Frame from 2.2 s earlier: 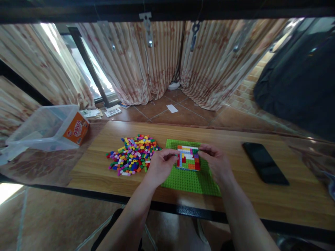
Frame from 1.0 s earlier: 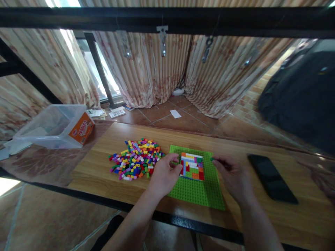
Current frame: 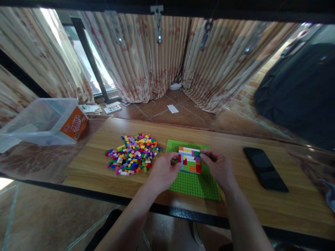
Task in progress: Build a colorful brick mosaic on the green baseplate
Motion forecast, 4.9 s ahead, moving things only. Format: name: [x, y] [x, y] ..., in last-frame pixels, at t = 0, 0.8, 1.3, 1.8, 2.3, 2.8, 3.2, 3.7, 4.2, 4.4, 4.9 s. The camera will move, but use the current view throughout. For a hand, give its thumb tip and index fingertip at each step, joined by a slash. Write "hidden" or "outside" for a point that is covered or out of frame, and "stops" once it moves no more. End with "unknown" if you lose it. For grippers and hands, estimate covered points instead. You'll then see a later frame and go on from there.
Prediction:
blue brick: hidden hidden hidden hidden hidden [182, 159] [187, 159] [197, 157] stops
left hand: [180, 164]/[182, 158] [180, 165]/[183, 159] [173, 157]/[175, 155] [140, 154]/[145, 153] [145, 155]/[148, 156] [180, 163]/[184, 162] [182, 161]/[186, 159] [177, 159]/[182, 160] [177, 160]/[181, 161] stops
right hand: [199, 155]/[198, 153] [198, 153]/[199, 153] [205, 149]/[203, 152] [202, 152]/[202, 153] [201, 152]/[202, 151] [184, 163]/[180, 159] [191, 160]/[188, 159] [199, 158]/[198, 158] [196, 156]/[198, 154] stops

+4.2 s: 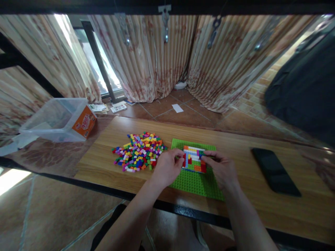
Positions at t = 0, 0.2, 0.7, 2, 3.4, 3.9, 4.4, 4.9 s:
left hand: [182, 159]/[186, 160] [182, 160]/[186, 159] [182, 161]/[186, 159] [160, 156]/[161, 154] [191, 157]/[189, 156] [183, 155]/[184, 154] stops
right hand: [201, 155]/[204, 153] [201, 155]/[204, 154] [200, 156]/[203, 154] [201, 155]/[203, 155] [206, 159]/[204, 149] [207, 159]/[205, 157] [202, 158]/[203, 156] [200, 159]/[202, 157]

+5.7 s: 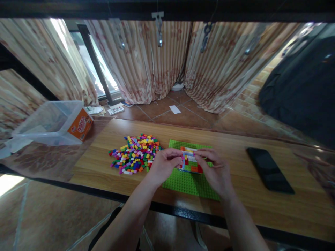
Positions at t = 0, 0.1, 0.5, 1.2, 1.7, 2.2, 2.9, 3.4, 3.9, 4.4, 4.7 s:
left hand: [185, 160]/[185, 156] [186, 160]/[186, 156] [188, 162]/[189, 157] [167, 156]/[171, 154] [161, 157]/[164, 158] [162, 158]/[165, 156] [162, 159]/[165, 159] [162, 158]/[165, 158] [162, 157]/[163, 154] [148, 144]/[148, 139] [146, 148]/[152, 139]
right hand: [196, 156]/[193, 155] [190, 159]/[185, 156] [187, 163]/[181, 159] [208, 157]/[210, 156] [199, 158]/[201, 155] [201, 157]/[202, 155] [199, 157]/[202, 154] [202, 154]/[202, 154] [198, 154]/[201, 154] [203, 152]/[201, 157] [203, 152]/[201, 156]

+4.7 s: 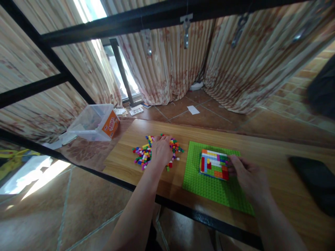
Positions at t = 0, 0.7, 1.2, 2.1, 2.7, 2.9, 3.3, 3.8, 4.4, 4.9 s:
yellow brick: hidden hidden [210, 157] [215, 160] [203, 150] [202, 149] [202, 151] [201, 151] [203, 153] [209, 159]
left hand: [166, 147]/[172, 139] [172, 145]/[176, 141] [213, 161]/[212, 158] [220, 165]/[216, 164] [207, 153]/[204, 154] [205, 153]/[202, 153] [205, 155]/[203, 154] [204, 154]/[203, 155] [205, 157]/[204, 157] [210, 163]/[212, 158]
right hand: [229, 156]/[226, 160] [238, 153]/[234, 156] [214, 161]/[209, 159] [218, 162]/[214, 166] [241, 161]/[238, 162] [236, 163]/[234, 165] [227, 164]/[226, 163] [227, 159]/[226, 161] [224, 160]/[223, 161] [217, 161]/[211, 158]

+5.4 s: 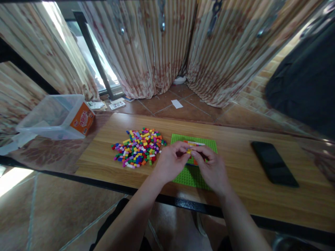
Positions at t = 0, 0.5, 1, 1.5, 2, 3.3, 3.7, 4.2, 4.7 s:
yellow brick: [188, 152] [188, 152] [215, 148] [207, 154] [202, 154] hidden [203, 154] stops
yellow brick: hidden hidden [182, 148] [183, 149] [183, 149] [203, 155] [202, 156] [201, 155] hidden
left hand: [190, 154]/[193, 150] [190, 155]/[194, 151] [183, 150]/[187, 150] [182, 152]/[187, 151] [182, 152]/[186, 151] [203, 156]/[205, 156] [200, 155]/[203, 156] [198, 155]/[200, 152] [199, 155]/[201, 155]
right hand: [193, 152]/[188, 152] [193, 152]/[188, 153] [216, 149]/[213, 148] [208, 155]/[206, 155] [204, 154]/[204, 155] [208, 147]/[207, 153] [208, 147]/[206, 154] [205, 150]/[203, 153] [203, 153]/[203, 151]

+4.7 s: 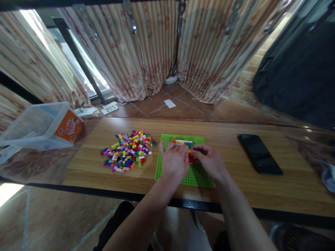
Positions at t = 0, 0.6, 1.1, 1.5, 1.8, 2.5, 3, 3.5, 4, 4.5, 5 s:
small lime green brick: hidden hidden hidden [140, 166] [140, 166] [150, 153] [195, 144] [184, 152] [185, 152] [186, 152] hidden
left hand: [187, 153]/[189, 153] [187, 153]/[189, 158] [164, 139]/[168, 137] [123, 133]/[122, 131] [114, 135]/[114, 133] [126, 136]/[127, 136] [167, 151]/[171, 150] [176, 157]/[183, 155] [177, 157]/[184, 154] [180, 158]/[185, 154] [184, 155]/[186, 156]
right hand: [190, 151]/[191, 148] [190, 151]/[190, 148] [201, 140]/[200, 144] [154, 168]/[149, 168] [142, 171]/[142, 163] [153, 155]/[151, 152] [195, 145]/[196, 143] [185, 155]/[185, 151] [185, 154]/[188, 151] [188, 150]/[190, 150] [187, 150]/[189, 151]

